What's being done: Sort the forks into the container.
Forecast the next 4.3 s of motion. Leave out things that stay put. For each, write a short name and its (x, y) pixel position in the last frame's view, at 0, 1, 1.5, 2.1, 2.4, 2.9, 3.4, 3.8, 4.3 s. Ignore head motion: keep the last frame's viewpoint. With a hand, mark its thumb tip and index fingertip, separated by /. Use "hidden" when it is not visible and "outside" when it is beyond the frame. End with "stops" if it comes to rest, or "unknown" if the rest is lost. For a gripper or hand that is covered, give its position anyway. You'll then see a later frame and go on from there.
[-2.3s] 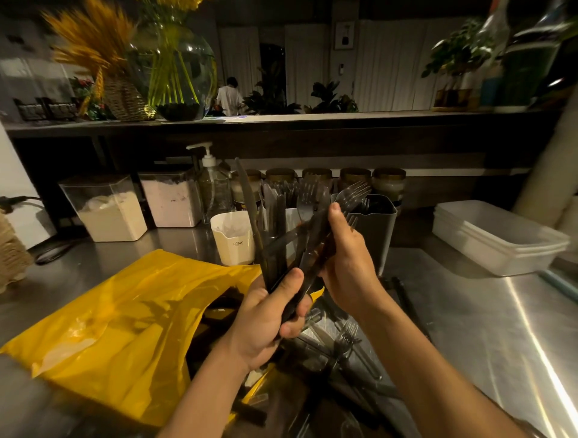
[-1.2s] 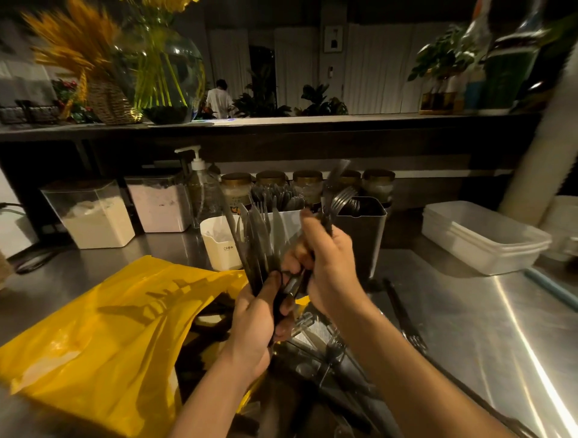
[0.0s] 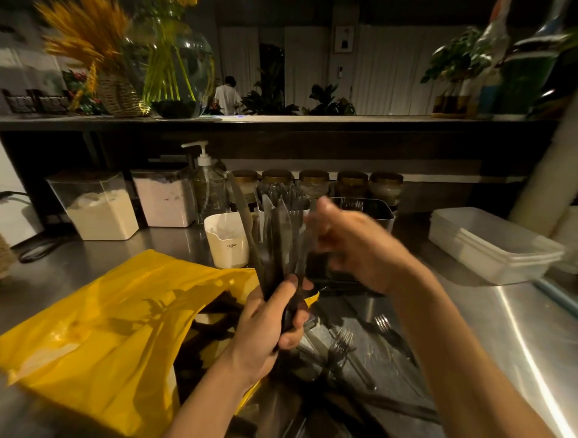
bunch of dark plastic knives and forks: (278, 253) (283, 263) (304, 266) (291, 258) (284, 255) (286, 257) (280, 256) (271, 255) (240, 258)
black plastic fork: hidden (311, 209) (368, 183) (421, 135) (379, 177) hidden hidden hidden hidden
left hand: (293, 281)/(310, 291) (303, 277)/(311, 297) (313, 298)/(327, 300) (298, 288)/(314, 288) (294, 285)/(310, 286) (295, 286)/(310, 288) (289, 282)/(307, 284) (271, 275)/(296, 296) (263, 268)/(295, 275)
right hand: (310, 213)/(304, 239) (281, 239)/(277, 216) (370, 168)/(366, 165) (415, 107)/(412, 109) (358, 176)/(363, 171) (340, 210)/(345, 211) (350, 199)/(365, 201) (266, 265)/(273, 285) (311, 210)/(301, 216)

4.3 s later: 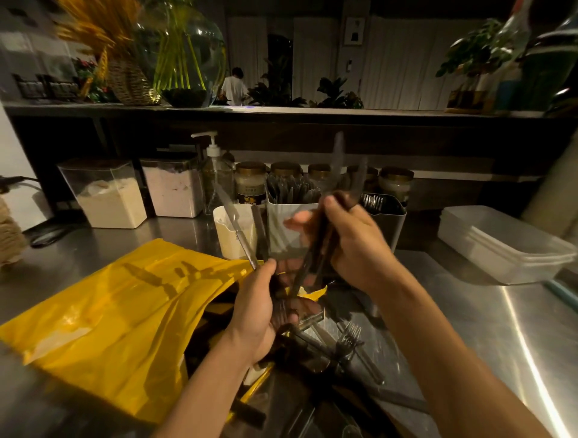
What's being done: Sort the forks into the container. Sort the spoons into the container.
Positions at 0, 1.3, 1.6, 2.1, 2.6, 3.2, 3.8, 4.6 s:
bunch of dark plastic knives and forks: (251, 248) (253, 250) (245, 249) (245, 247) (254, 248) (299, 233) (239, 129) hidden
few dark plastic knives: (330, 212) (342, 216) (351, 148) (295, 162) hidden hidden hidden hidden
black plastic fork: hidden hidden (251, 220) (254, 230) (269, 226) (319, 233) (413, 151) hidden
left hand: (273, 260)/(306, 268) (269, 262)/(284, 286) (260, 255)/(284, 276) (263, 258)/(285, 274) (270, 258)/(289, 274) (311, 256)/(323, 272) (255, 140)/(255, 144) (288, 177)/(277, 147)
right hand: (324, 202)/(315, 208) (311, 206)/(297, 222) (334, 142)/(320, 171) (280, 172)/(297, 183) (304, 146)/(305, 142) (301, 221)/(292, 225) (382, 155)/(379, 164) (373, 238)/(384, 246)

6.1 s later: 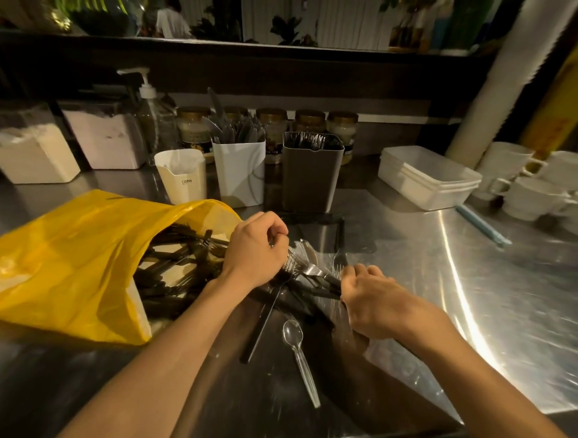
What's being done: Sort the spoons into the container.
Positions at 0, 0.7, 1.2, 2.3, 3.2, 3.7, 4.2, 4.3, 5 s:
handful of dark plastic knives: (323, 282) (329, 243) (221, 191) (210, 205) (213, 171) (194, 160) (215, 164) (215, 163) (257, 162)
black plastic fork: hidden hidden (211, 175) (236, 188) (284, 112) (302, 109) hidden hidden hidden
left hand: (281, 233)/(285, 235) (255, 213)/(258, 215) (224, 173)/(258, 176) (178, 181)/(209, 169) (246, 188)/(242, 197) (211, 166)/(229, 174) (230, 177)/(245, 172) (231, 175)/(247, 172) (227, 166)/(251, 193)
right hand: (348, 300)/(343, 289) (342, 261)/(339, 247) (236, 206)/(227, 207) (253, 202)/(249, 212) (277, 142)/(268, 150) (283, 124)/(281, 138) (289, 125)/(309, 125) (294, 117)/(311, 112) (228, 168)/(238, 182)

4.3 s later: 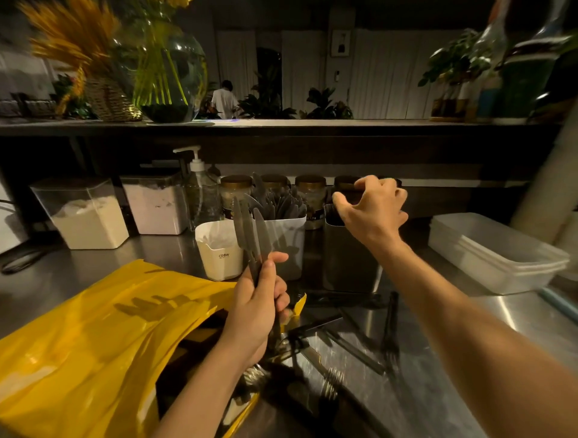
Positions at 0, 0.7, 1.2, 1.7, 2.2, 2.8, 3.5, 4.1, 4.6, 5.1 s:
handful of dark plastic knives: (255, 248) (300, 250) (303, 167) (277, 201) hidden hidden hidden hidden hidden hidden
gathered bunch of black plastic forks: hidden hidden hidden hidden hidden hidden (324, 312) (327, 254) (320, 278) (266, 270)
left hand: (270, 261)/(288, 256) (267, 253)/(292, 284) (263, 276)/(280, 289) (267, 270)/(281, 286) (292, 294)/(295, 299) (296, 324)/(301, 319) (306, 315)/(298, 329) (301, 302)/(308, 310) (321, 300)/(329, 310) (261, 278)/(267, 305)
right hand: (337, 194)/(356, 188) (269, 259)/(278, 271) (293, 155)/(297, 165) (281, 173)/(284, 158) (332, 286)/(345, 290) (354, 318)/(354, 323) (340, 319)/(335, 316) (322, 264)/(325, 274) (322, 267)/(323, 279) (405, 193)/(333, 222)

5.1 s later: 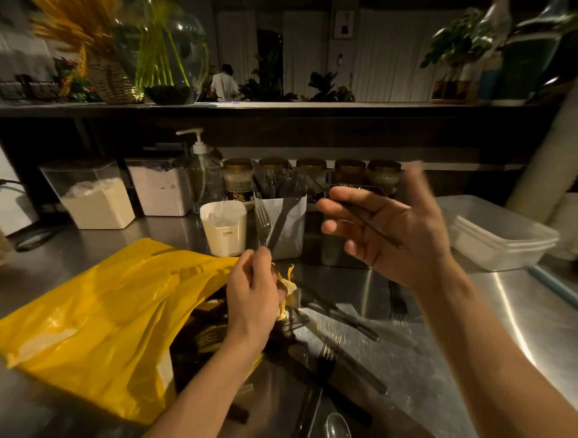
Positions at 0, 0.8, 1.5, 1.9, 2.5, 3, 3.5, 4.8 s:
gathered bunch of black plastic forks: (268, 242) (291, 263) (267, 249) (271, 252) (266, 243) (252, 245) (281, 244) (259, 233)
pair of dark plastic knives: (348, 357) (348, 357) (346, 349) (363, 341) (307, 298) (322, 239) (308, 266) (277, 273)
left hand: (264, 249)/(270, 274) (284, 272)/(291, 269) (270, 262)/(277, 268) (281, 258)/(280, 277) (285, 250)/(293, 252) (263, 240)/(276, 258) (301, 264)/(304, 277) (276, 257)/(277, 257)
right hand: (399, 167)/(331, 195) (293, 256)/(297, 259) (316, 324)/(330, 313) (333, 319)/(328, 314) (295, 281)/(286, 283) (333, 212)/(316, 230) (308, 236)/(306, 257) (279, 291)/(281, 293)

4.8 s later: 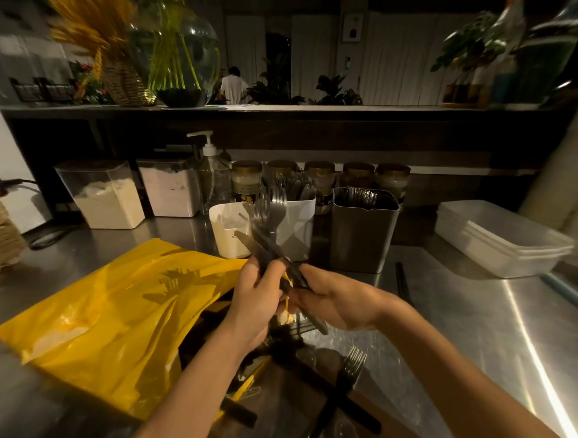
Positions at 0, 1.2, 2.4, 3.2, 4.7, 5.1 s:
gathered bunch of black plastic forks: (268, 235) (238, 233) (228, 232) (229, 233) (397, 143) (422, 126)
pair of dark plastic knives: (287, 275) (327, 125) (303, 145) hidden hidden hidden
left hand: (285, 259)/(287, 259) (248, 237)/(269, 260) (241, 236)/(262, 259) (241, 239)/(260, 261) (296, 277)/(299, 267) (292, 274)/(298, 270)
right hand: (288, 294)/(290, 295) (314, 117)/(315, 136) (295, 150)/(298, 164) (237, 195)/(228, 180) (376, 142)/(378, 149) (403, 112)/(401, 124)

